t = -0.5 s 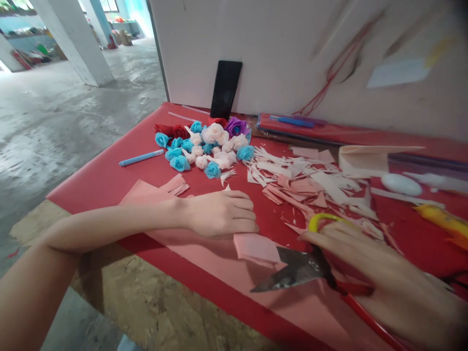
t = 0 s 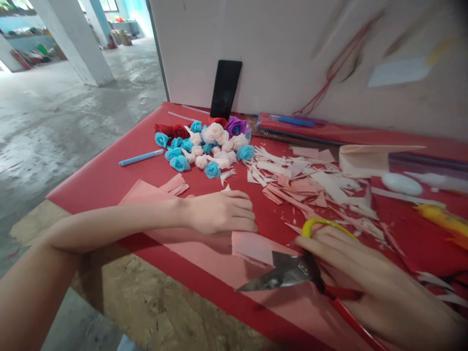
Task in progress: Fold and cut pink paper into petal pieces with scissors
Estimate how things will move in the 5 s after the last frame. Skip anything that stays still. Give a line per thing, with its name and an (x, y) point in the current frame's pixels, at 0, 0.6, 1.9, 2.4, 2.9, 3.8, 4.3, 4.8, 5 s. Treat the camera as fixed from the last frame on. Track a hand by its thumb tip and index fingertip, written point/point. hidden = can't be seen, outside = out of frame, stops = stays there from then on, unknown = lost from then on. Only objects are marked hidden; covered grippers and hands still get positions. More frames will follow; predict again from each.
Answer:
scissors with yellow and red handles: (323, 267) (323, 267) (311, 269) (326, 251) (344, 259) (400, 268) stops
folded pink paper piece: (252, 247) (253, 237) (254, 245) (249, 210) (231, 172) (267, 251) (275, 241) (282, 245) (282, 246)
left hand: (247, 231)/(253, 235) (246, 223)/(251, 228) (246, 231)/(251, 236) (251, 214)/(245, 220) (240, 173)/(232, 192) (273, 254)/(271, 253) (270, 237)/(274, 235) (278, 242)/(275, 240) (274, 248)/(289, 235)

